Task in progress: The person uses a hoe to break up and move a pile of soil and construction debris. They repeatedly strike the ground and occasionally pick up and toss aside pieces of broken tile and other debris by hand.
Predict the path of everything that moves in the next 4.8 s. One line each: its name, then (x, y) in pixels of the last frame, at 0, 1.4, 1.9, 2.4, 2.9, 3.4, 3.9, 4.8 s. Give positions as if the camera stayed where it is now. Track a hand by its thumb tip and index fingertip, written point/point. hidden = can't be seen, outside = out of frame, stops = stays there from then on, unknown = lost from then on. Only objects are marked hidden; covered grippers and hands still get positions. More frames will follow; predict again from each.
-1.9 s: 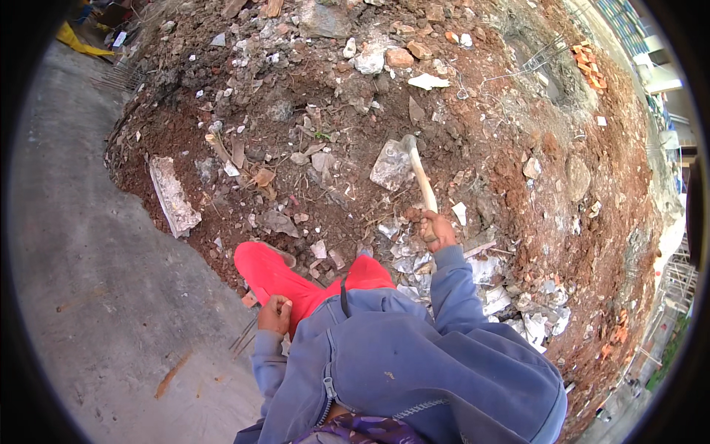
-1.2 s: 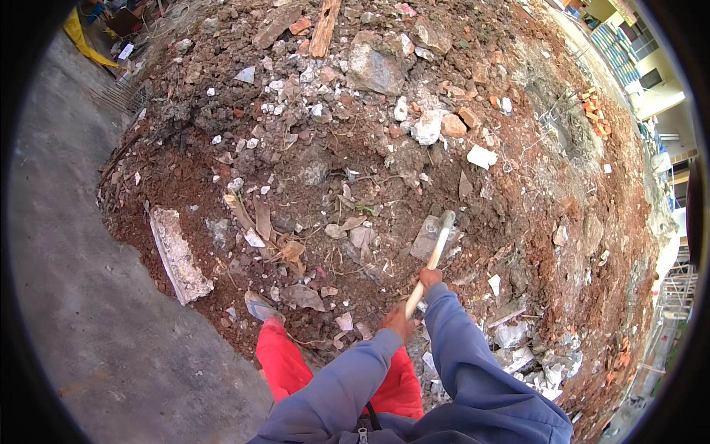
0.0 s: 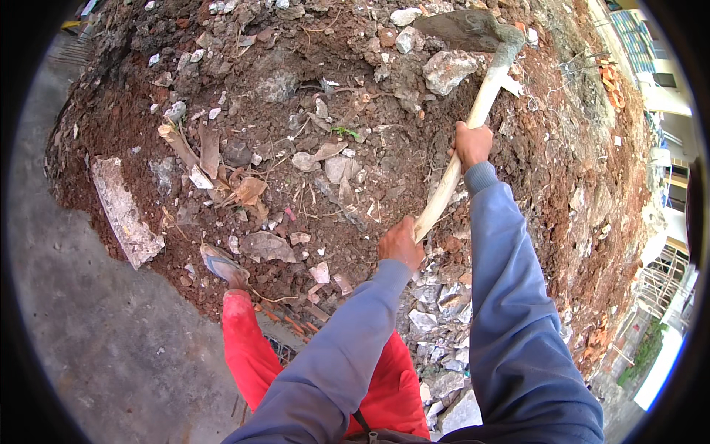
hoe with wooden handle: (479, 114) (465, 202) (463, 182) (470, 194) (485, 167) (472, 99) (501, 219) (466, 155)
large dirt-covered rock: hidden hidden (407, 96) (407, 96) (407, 96) (407, 96) (422, 122) (423, 143)
left hand: (419, 242)/(410, 224) (418, 304)/(416, 294) (404, 296)/(397, 286) (420, 312)/(417, 298) (405, 289)/(403, 279) (430, 244)/(423, 227) (401, 323)/(399, 317) (347, 318)/(345, 305)
right hand: (460, 122)/(465, 131) (462, 206)/(457, 206) (481, 189)/(491, 181) (435, 82)/(455, 68) (464, 164)/(470, 168) (463, 95)/(477, 106) (483, 219)/(490, 220) (444, 160)/(446, 153)

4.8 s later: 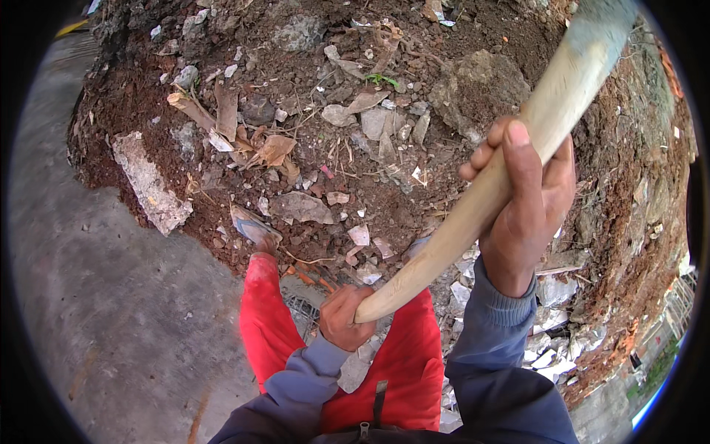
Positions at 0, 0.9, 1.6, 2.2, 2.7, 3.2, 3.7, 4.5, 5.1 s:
hoe with wooden handle: (544, 122) (168, 115) (210, 33) (243, 31) (248, 36) (246, 29) (218, 31) (210, 41) (250, 46)
large dirt-covered rock: (479, 95) (479, 95) (479, 95) (479, 95) (496, 135) (460, 169) (417, 219) (391, 275) (391, 275)
left hand: (371, 309)/(370, 296) (141, 208)/(129, 199) (91, 144)/(90, 141) (105, 133)/(93, 143) (86, 127)/(77, 128) (79, 45)/(82, 41) (76, 58)/(87, 42) (104, 46)/(91, 48) (104, 58)/(101, 50)
right hand: (518, 128)/(519, 116) (357, 443)/outside (479, 102)/(509, 101) (532, 53)/(534, 57) (473, 98)/(489, 96) (447, 189)/(462, 194) (373, 237)/(370, 232) (205, 280)/(202, 282) (223, 303)/(217, 301)

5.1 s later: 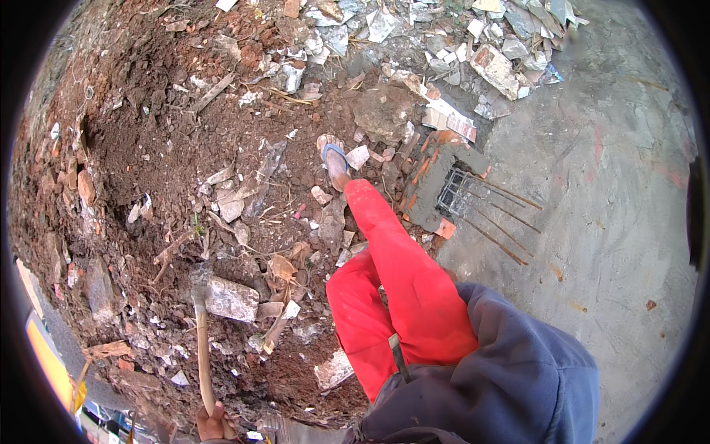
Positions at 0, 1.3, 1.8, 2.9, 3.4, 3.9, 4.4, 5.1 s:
hoe with wooden handle: (202, 333) (206, 345) (199, 350) (106, 30) (227, 34) (118, 16) (281, 22) (177, 46)
left hand: (220, 408)/(220, 410) (257, 406)/(250, 405) (254, 400)/(252, 399) (194, 82)/(184, 91) (367, 82)/(359, 85) (223, 42)/(215, 48) (418, 93)/(411, 99) (305, 57)/(299, 66)
right hand: (437, 288)/(440, 292) (401, 174)/(427, 182) (461, 176)/(478, 177) (82, 42)/(85, 40) (211, 50)/(226, 45) (79, 38)/(86, 30) (267, 38)/(281, 38) (169, 50)/(181, 36)

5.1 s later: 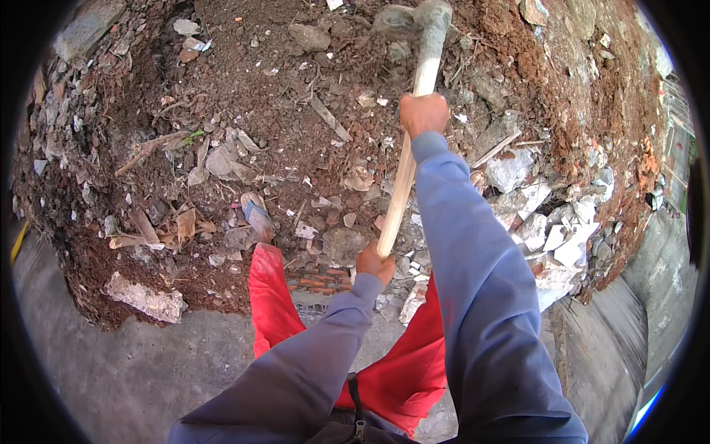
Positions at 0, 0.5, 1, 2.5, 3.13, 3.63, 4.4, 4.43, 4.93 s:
hoe with wooden handle: (422, 100) (393, 264) (386, 79) (397, 253) (507, 115) (425, 265) (518, 189) (496, 190) (599, 213)
left hand: (391, 251)/(384, 240) (359, 341)/(356, 339) (364, 237)/(356, 224) (358, 333)/(356, 327) (425, 239)/(418, 226) (350, 321)/(351, 313) (409, 272)/(403, 260) (395, 279)/(389, 268) (463, 228)/(467, 224)
right hand: (418, 96)/(433, 105) (377, 258)/(383, 257) (375, 70)/(386, 80) (391, 252)/(400, 250) (496, 112)/(504, 122) (428, 255)/(434, 260) (500, 177)/(497, 182) (485, 187)/(482, 191) (598, 189)/(597, 198)

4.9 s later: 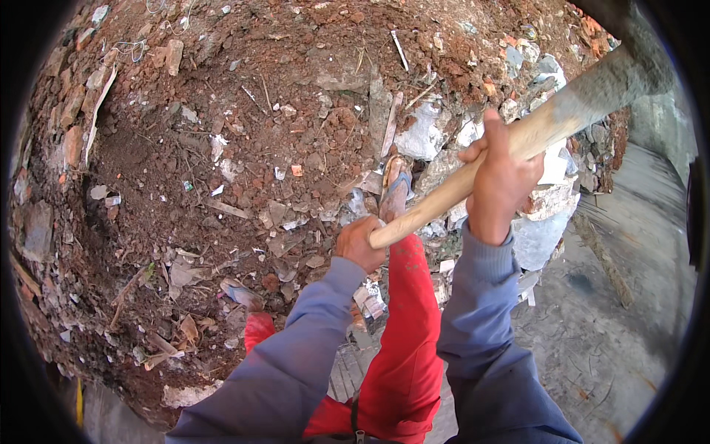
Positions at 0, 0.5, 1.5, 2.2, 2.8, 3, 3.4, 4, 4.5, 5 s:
hoe with wooden handle: (527, 135) (466, 169) (425, 114) (380, 150) (354, 284) (363, 246) (326, 214) (322, 162) (349, 302) (317, 187)
left hand: (379, 238)/(380, 232) (374, 288)/(367, 280) (364, 259)/(354, 249) (327, 292)/(321, 283) (357, 378)/(355, 375) (341, 345)/(335, 341) (325, 333)/(317, 327) (334, 292)/(330, 285) (370, 393)/(369, 388) (338, 323)/(333, 313)
right hand: (489, 115)/(499, 126) (445, 169)/(448, 172) (407, 112)/(411, 119) (345, 156)/(349, 161) (341, 292)/(348, 288) (322, 267)/(330, 268) (313, 219)/(319, 225) (281, 158)/(290, 157) (333, 310)/(344, 302) (304, 195)/(321, 193)

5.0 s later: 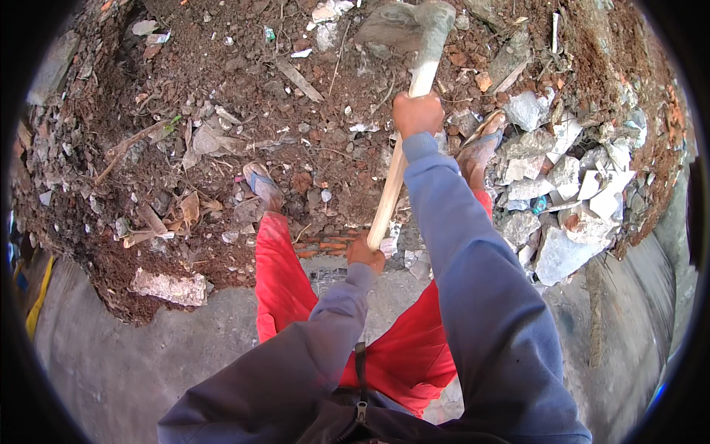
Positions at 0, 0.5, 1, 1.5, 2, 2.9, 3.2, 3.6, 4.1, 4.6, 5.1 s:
hoe with wooden handle: (418, 94) (447, 187) (437, 170) (483, 135) (417, 210) (414, 207) (443, 186) (414, 188) (425, 56) (395, 104) (412, 182)
left hand: (373, 252)/(371, 239) (362, 266)/(359, 263) (377, 293)/(375, 286) (404, 233)/(401, 220) (382, 325)/(377, 318) (364, 320)/(362, 313) (363, 286)/(360, 277) (375, 309)/(374, 301) (352, 199)/(350, 189) (359, 247)/(351, 238) (354, 282)/(352, 280)
right hand: (406, 95)/(423, 102) (418, 174)/(427, 179) (420, 166)/(422, 173) (489, 87)/(485, 87) (403, 214)/(410, 215) (398, 203)/(404, 208) (417, 178)/(422, 181) (403, 189)/(408, 198) (390, 40)/(394, 47) (377, 100)/(386, 108) (378, 173)/(384, 175)

